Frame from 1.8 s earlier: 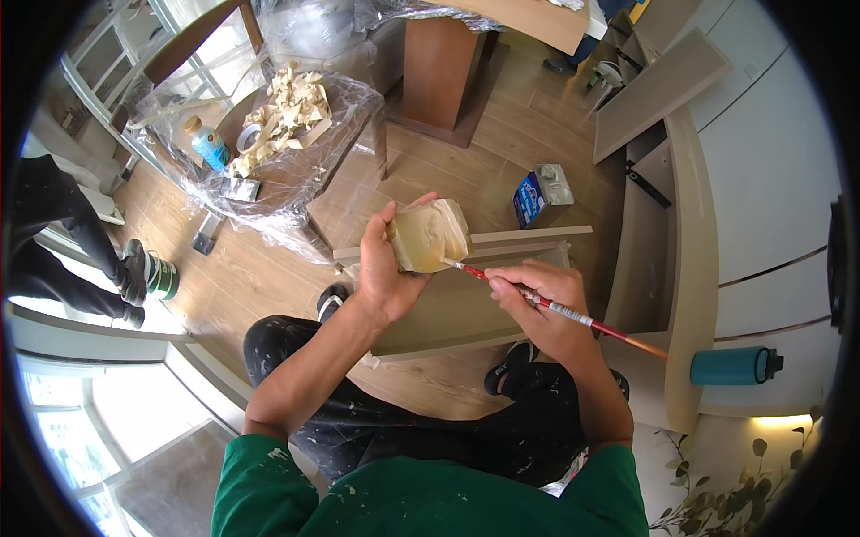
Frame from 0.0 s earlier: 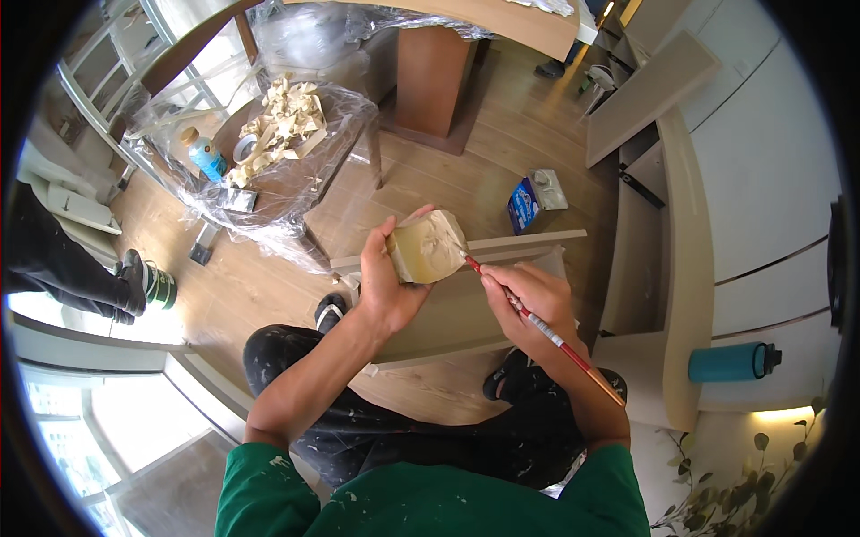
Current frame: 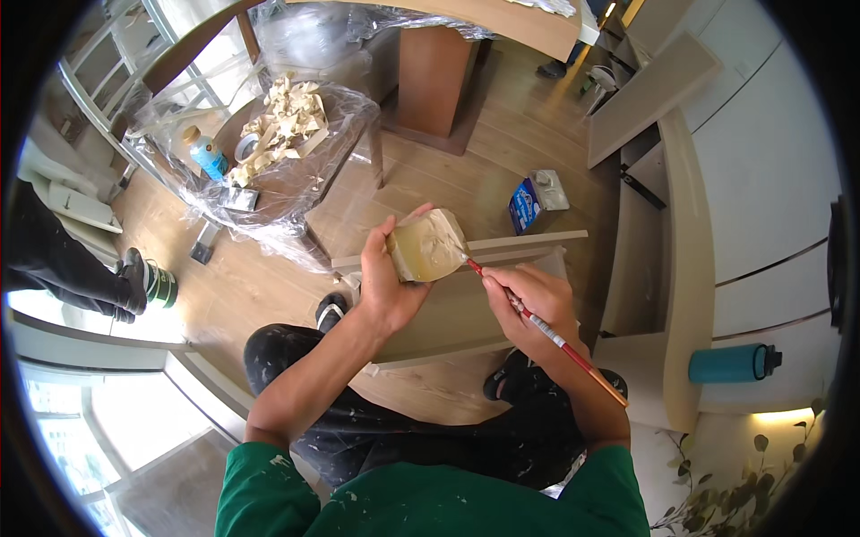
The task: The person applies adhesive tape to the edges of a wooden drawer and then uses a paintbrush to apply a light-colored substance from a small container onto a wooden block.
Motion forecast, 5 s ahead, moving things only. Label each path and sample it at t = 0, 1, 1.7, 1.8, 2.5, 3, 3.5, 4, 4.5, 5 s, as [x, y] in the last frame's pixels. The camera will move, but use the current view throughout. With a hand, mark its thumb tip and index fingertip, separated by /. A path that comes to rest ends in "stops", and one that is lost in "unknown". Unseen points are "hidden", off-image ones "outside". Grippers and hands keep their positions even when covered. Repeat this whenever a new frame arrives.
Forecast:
small square container of beige paint: [427, 246] [430, 249] [430, 251] [431, 251] [431, 258] [441, 266] stops
long red-handled paintbrush: [542, 326] [541, 310] [542, 305] [542, 309] [547, 286] [565, 294] [551, 324] [550, 315] [561, 297] [546, 313]
left hand: [392, 218]/[433, 205] [395, 218]/[438, 208] [394, 220]/[437, 209] [397, 221]/[441, 211] [406, 227]/[449, 223] [416, 229]/[459, 229] [414, 231]/[454, 237] [415, 233]/[456, 238] [405, 227]/[450, 234] [412, 228]/[456, 233]

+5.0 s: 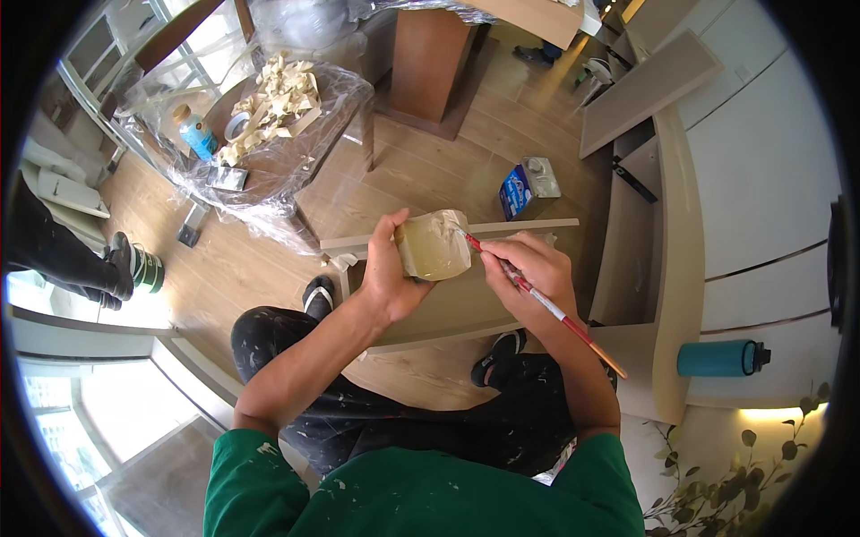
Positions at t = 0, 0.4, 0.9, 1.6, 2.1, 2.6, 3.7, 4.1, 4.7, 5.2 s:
long red-handled paintbrush: [540, 298] [549, 300] [575, 261] [550, 275] [552, 287] [513, 323] [542, 297] [541, 287] [548, 282] [561, 275]
right hand: [488, 259]/[489, 248] [491, 273]/[493, 268] [509, 267]/[507, 264] [480, 264]/[478, 256] [496, 270]/[489, 253] [480, 277]/[473, 263] [486, 265]/[486, 252] [483, 260]/[479, 248] [482, 287]/[475, 277] [499, 273]/[492, 262]

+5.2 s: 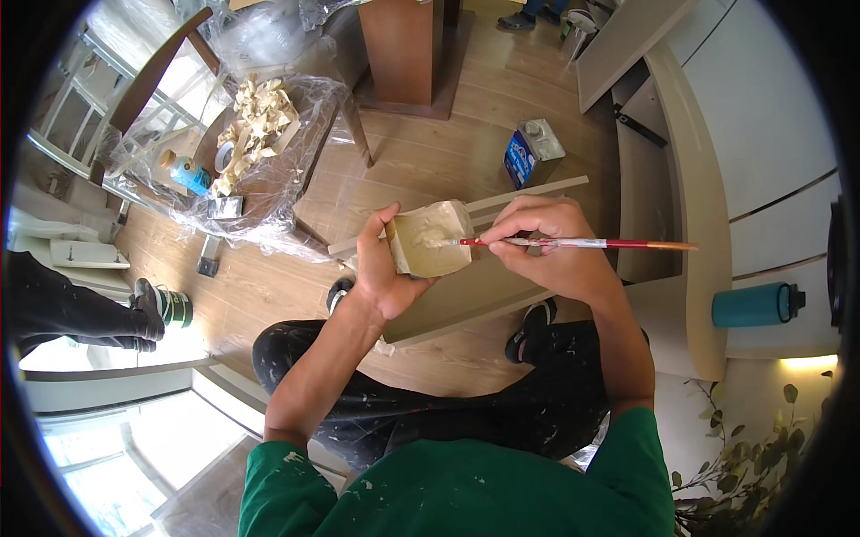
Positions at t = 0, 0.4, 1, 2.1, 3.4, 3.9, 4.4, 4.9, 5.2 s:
small square container of beige paint: [430, 239] [429, 238] [442, 250] [441, 251] [394, 225] [392, 221] [397, 221] [422, 232] [414, 224]
long red-handled paintbrush: [564, 243] [562, 248] [582, 219] [587, 235] [592, 170] [544, 194] [552, 188] [557, 265] [546, 260]
left hand: [393, 203]/[443, 208] [391, 202]/[442, 207] [406, 202]/[458, 216] [410, 204]/[463, 221] [361, 191]/[412, 193] [355, 184]/[407, 183] [353, 183]/[409, 183] [381, 196]/[427, 196] [368, 194]/[418, 189]
right hand: [497, 251]/[487, 241] [491, 252]/[482, 242] [529, 236]/[520, 225] [541, 247]/[530, 243] [556, 168]/[538, 158] [531, 190]/[511, 185] [536, 187]/[516, 184] [491, 240]/[485, 227] [479, 239]/[475, 227]

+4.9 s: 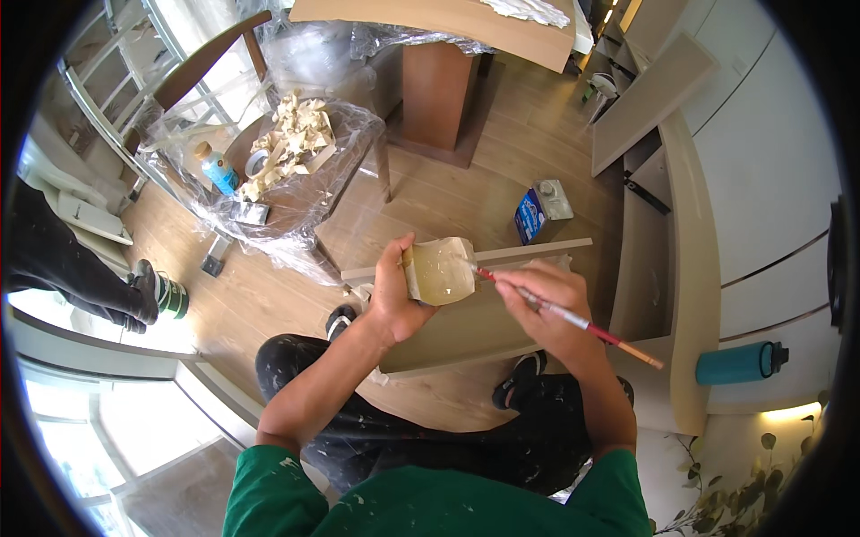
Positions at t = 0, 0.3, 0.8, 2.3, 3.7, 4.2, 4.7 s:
long red-handled paintbrush: [559, 313] [550, 308] [554, 288] [559, 310] [561, 298] stops
left hand: [408, 233]/[449, 240] [397, 229]/[442, 232] [399, 229]/[445, 235] [411, 236]/[455, 246] [407, 236]/[451, 245] [417, 241]/[458, 254] [414, 239]/[457, 251]
right hand: [504, 286]/[501, 274] [495, 284]/[493, 273] [504, 284]/[494, 274] [500, 292]/[497, 277] [495, 297]/[489, 290] stops

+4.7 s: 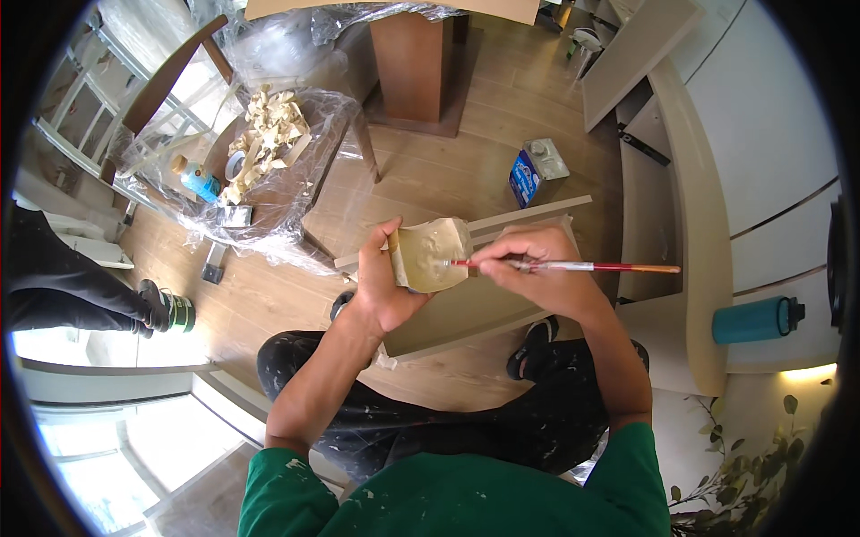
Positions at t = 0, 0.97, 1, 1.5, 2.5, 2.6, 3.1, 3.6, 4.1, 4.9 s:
long red-handled paintbrush: [556, 266] [553, 271] [553, 271] [553, 268] [544, 269] [540, 268] [556, 296] [552, 252] [551, 269] [553, 275]
right hand: [488, 268]/[480, 261] [491, 263]/[484, 255] [490, 267]/[483, 259] [489, 269]/[481, 262] [485, 264]/[484, 259] [480, 272]/[478, 265] [490, 280]/[491, 275] [482, 257]/[478, 255] [483, 272]/[478, 265] [486, 268]/[481, 257]

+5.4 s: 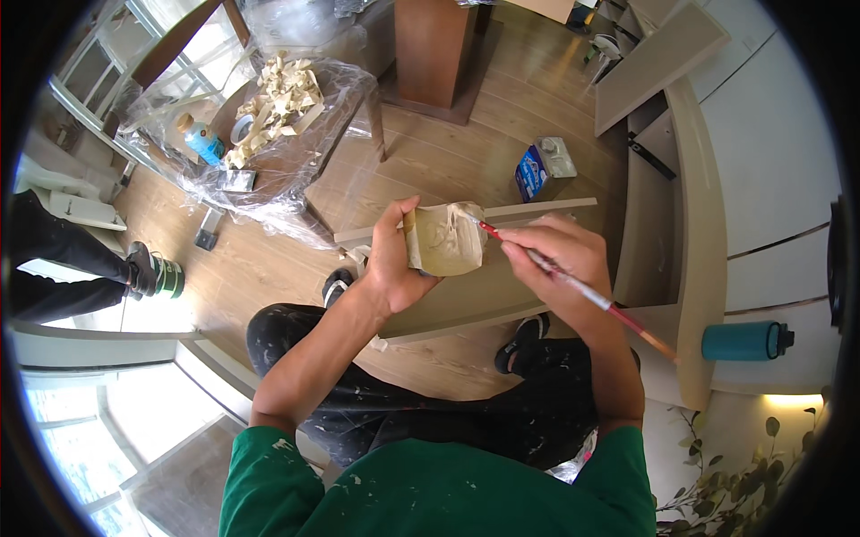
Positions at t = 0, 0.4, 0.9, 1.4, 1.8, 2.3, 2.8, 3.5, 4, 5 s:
long red-handled paintbrush: [567, 279] [560, 289] [555, 274] [570, 261] [567, 267] [575, 278] [567, 270] [570, 266] [566, 244] [592, 244]
right hand: [507, 253]/[505, 238] [494, 267]/[494, 256] [503, 269]/[496, 261] [505, 252]/[501, 243] [504, 255]/[497, 246] [504, 260]/[502, 249] [500, 264]/[497, 255] [505, 259]/[498, 248] [527, 250]/[519, 237] [556, 258]/[549, 248]

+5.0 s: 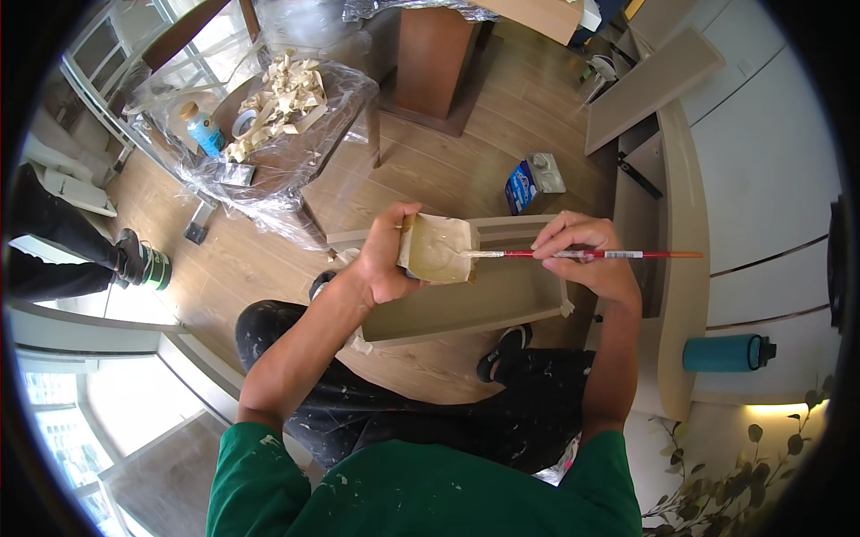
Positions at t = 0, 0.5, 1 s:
long red-handled paintbrush: [580, 254] [581, 232] [564, 219]
right hand: [546, 266]/[540, 256] [555, 235]/[548, 230] [541, 213]/[533, 216]

